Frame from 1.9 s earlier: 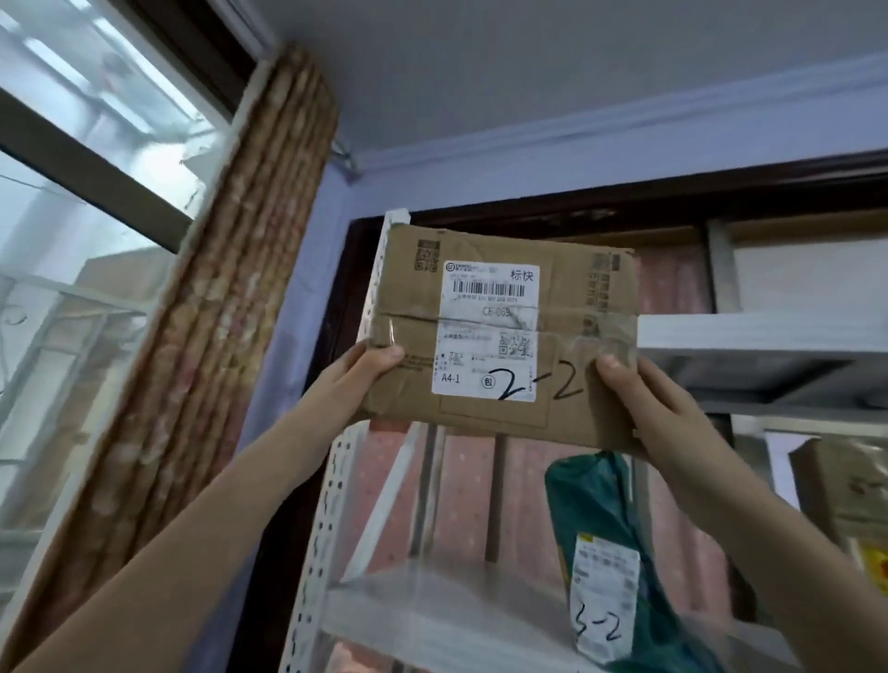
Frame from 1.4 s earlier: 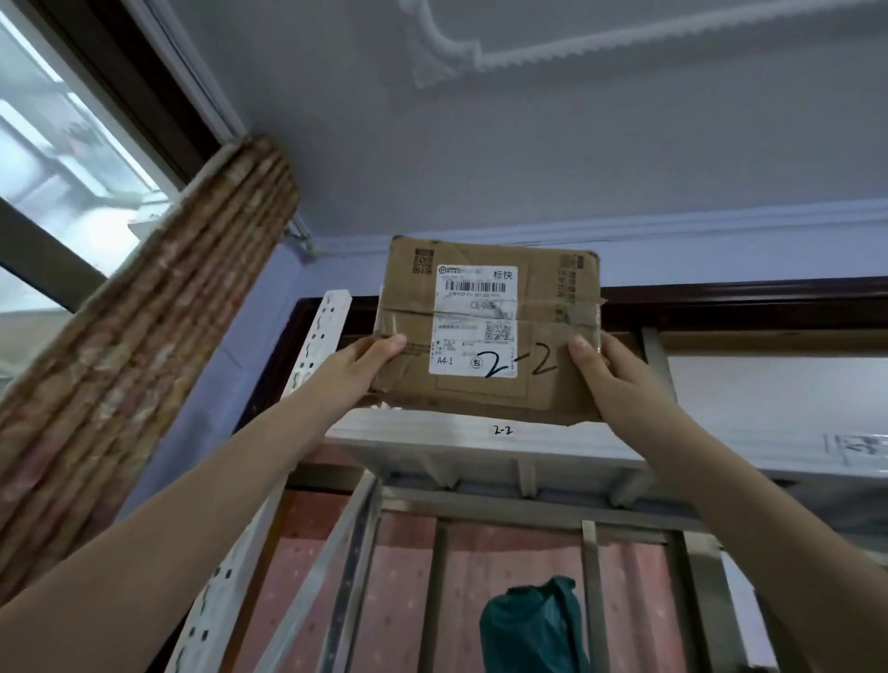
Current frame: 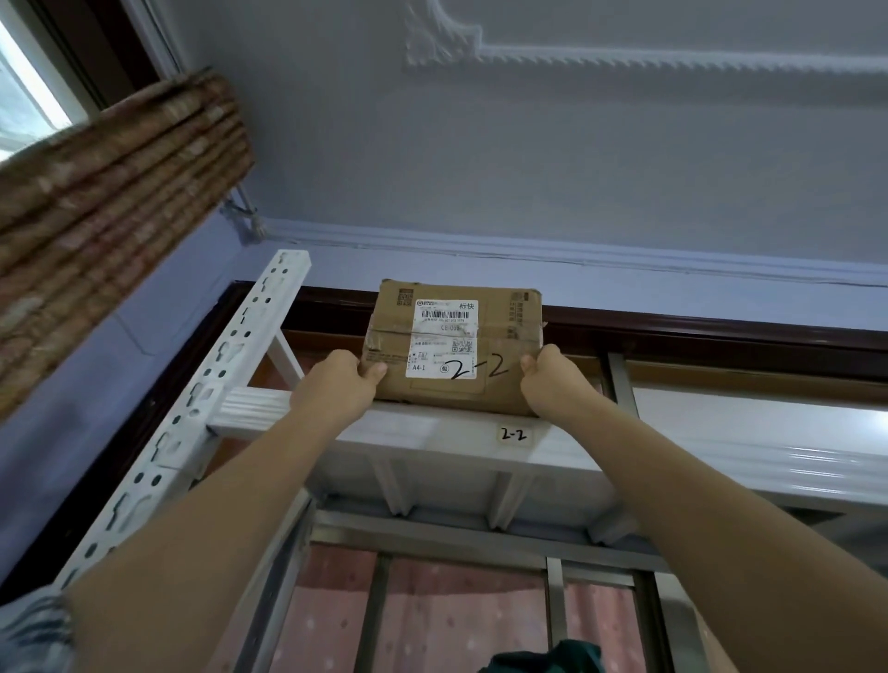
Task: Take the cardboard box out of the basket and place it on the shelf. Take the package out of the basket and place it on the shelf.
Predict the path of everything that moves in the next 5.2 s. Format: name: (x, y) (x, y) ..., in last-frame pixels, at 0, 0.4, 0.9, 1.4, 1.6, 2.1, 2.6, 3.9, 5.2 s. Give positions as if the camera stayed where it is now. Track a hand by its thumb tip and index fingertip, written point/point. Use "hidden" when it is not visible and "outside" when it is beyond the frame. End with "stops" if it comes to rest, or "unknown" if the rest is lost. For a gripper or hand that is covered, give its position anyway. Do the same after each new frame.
left hand: (380, 362)/(366, 388) (379, 365)/(362, 385) (381, 372)/(363, 386) (369, 396)/(368, 377) (337, 472)/(323, 453) outside unknown
right hand: (526, 358)/(532, 362) (519, 369)/(525, 373) (522, 404)/(522, 394) (467, 417)/(470, 388) (336, 518)/(341, 468) unknown

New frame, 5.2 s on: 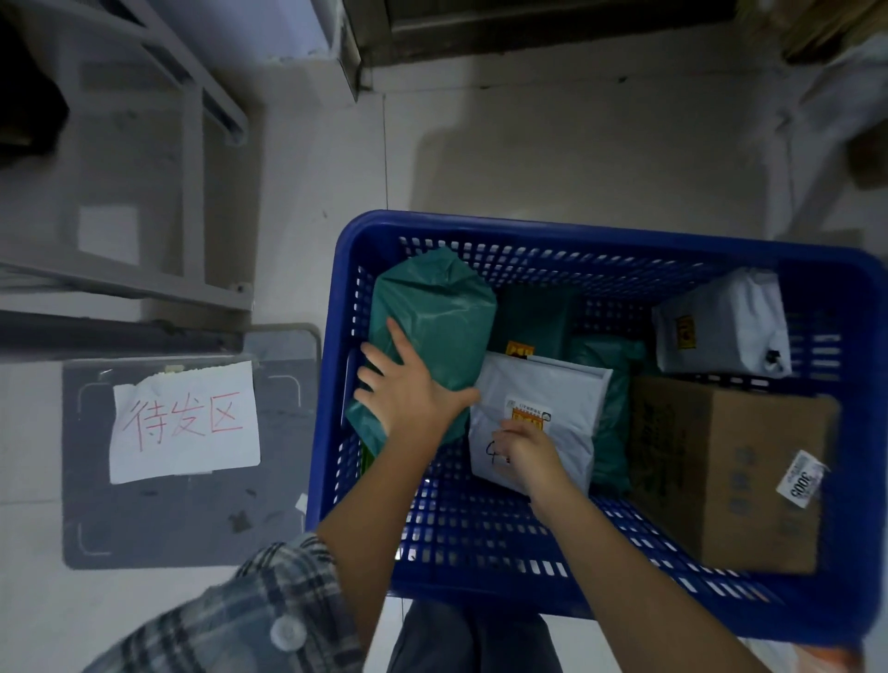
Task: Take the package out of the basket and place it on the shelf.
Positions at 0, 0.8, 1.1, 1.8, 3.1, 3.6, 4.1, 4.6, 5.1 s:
large dark green package marked 2-3: (427, 340) (465, 365) (506, 381) (606, 384) outside outside hidden hidden hidden
left hand: (480, 391)/(385, 319) (389, 414)/(355, 354) (441, 465)/(397, 395) (548, 588)/(430, 420) (790, 325)/(735, 314) outside/(863, 344) unknown
right hand: (502, 441)/(495, 426) (557, 413)/(492, 402) (596, 408)/(536, 395) (693, 466)/(580, 400) outside outside unknown

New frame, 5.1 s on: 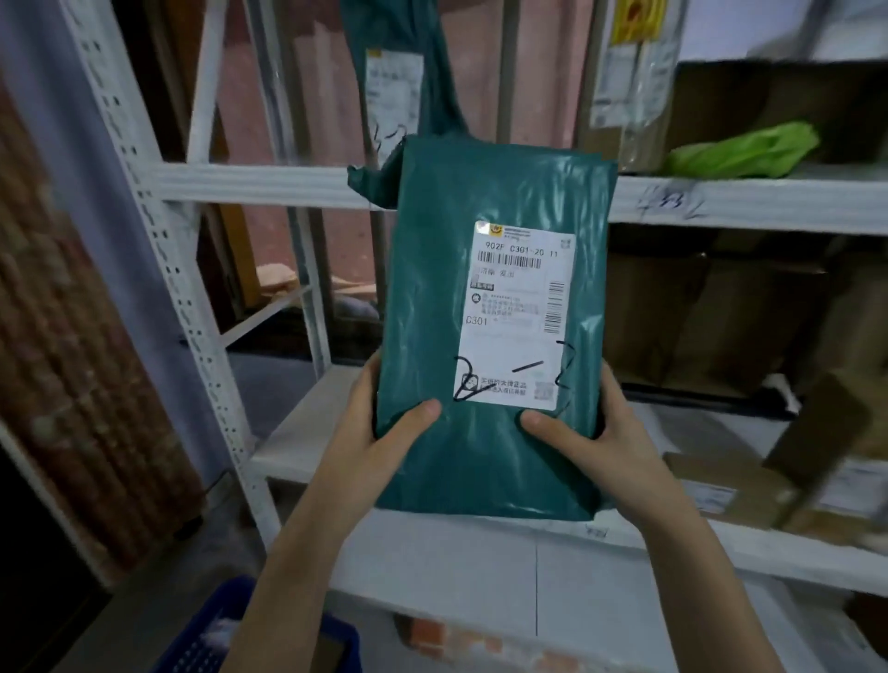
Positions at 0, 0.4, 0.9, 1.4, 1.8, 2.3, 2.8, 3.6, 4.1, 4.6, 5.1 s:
large dark green package marked 2-3: (495, 330) (800, 18) hidden hidden hidden outside outside outside outside hidden hidden
left hand: (431, 399)/(407, 343) (633, 162)/(571, 57) unknown
right hand: (528, 418)/(564, 329) (789, 207)/(824, 56) unknown

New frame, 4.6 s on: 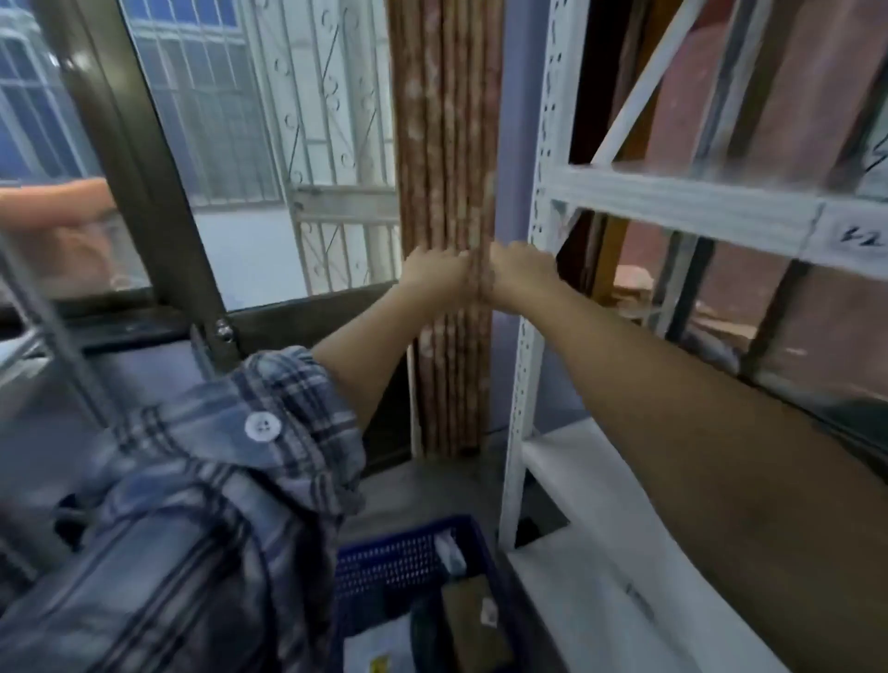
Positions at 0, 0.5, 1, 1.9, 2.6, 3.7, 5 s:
white package marked 4-2: (379, 649) (379, 649) (379, 649) (379, 649) (373, 664) (372, 537) (473, 373)
left hand: (485, 279)/(467, 263) (376, 544)/(360, 526) (351, 631)/(332, 628) outside outside (356, 531)/(350, 538) (422, 327)/(448, 326)
right hand: (490, 284)/(495, 260) (397, 534)/(412, 504) (392, 606)/(407, 595) (401, 668)/(415, 667) (399, 652)/(405, 658) (413, 521)/(409, 528) (541, 327)/(533, 338)

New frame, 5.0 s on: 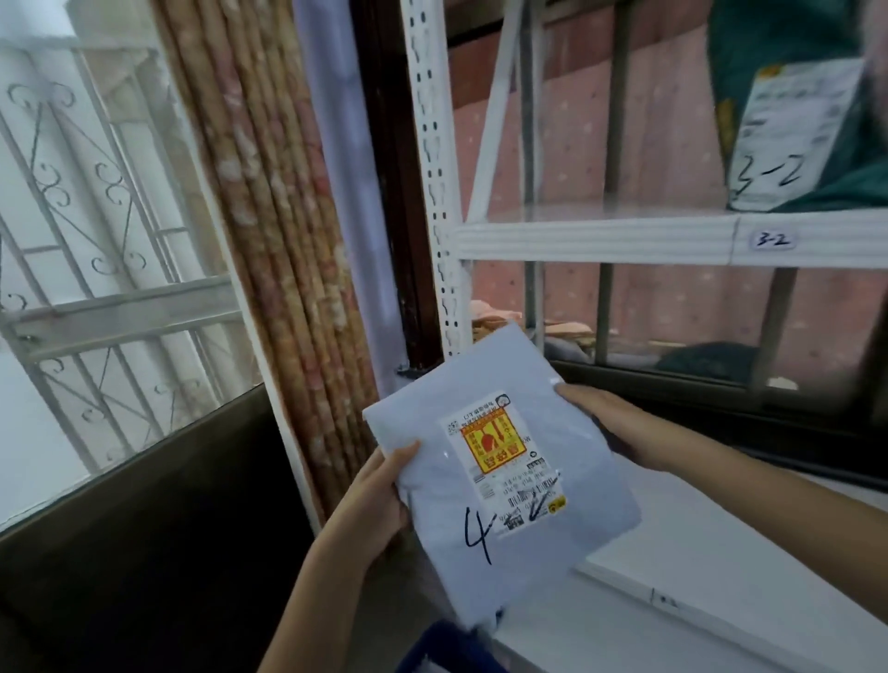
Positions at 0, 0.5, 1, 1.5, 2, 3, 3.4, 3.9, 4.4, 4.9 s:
white package marked 4-2: (502, 469) (667, 431) (682, 428) (694, 425) (705, 423) (704, 454) (664, 477) (656, 490) (654, 499) (655, 498)
left hand: (421, 442)/(437, 427) (615, 447)/(639, 441) unknown
right hand: (550, 389)/(537, 403) (811, 506)/(753, 480) unknown

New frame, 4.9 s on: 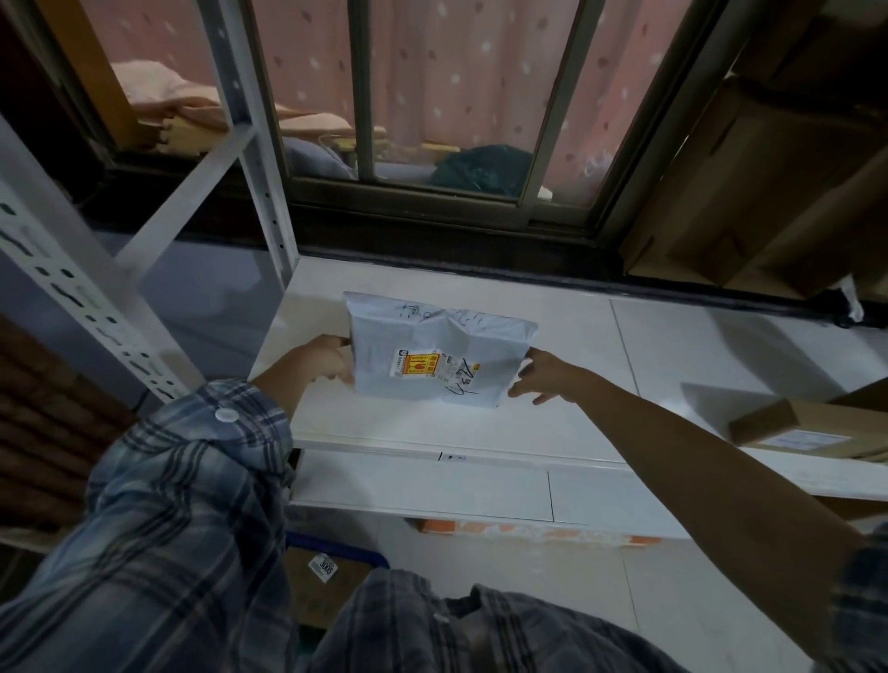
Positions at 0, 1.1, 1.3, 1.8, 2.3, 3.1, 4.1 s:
left hand: (352, 378)/(348, 341) (313, 523)/(283, 493) (255, 656)/(218, 649) outside outside outside outside
right hand: (512, 399)/(516, 364) (374, 501)/(368, 459) (369, 552)/(355, 500) outside/(279, 659) outside outside outside

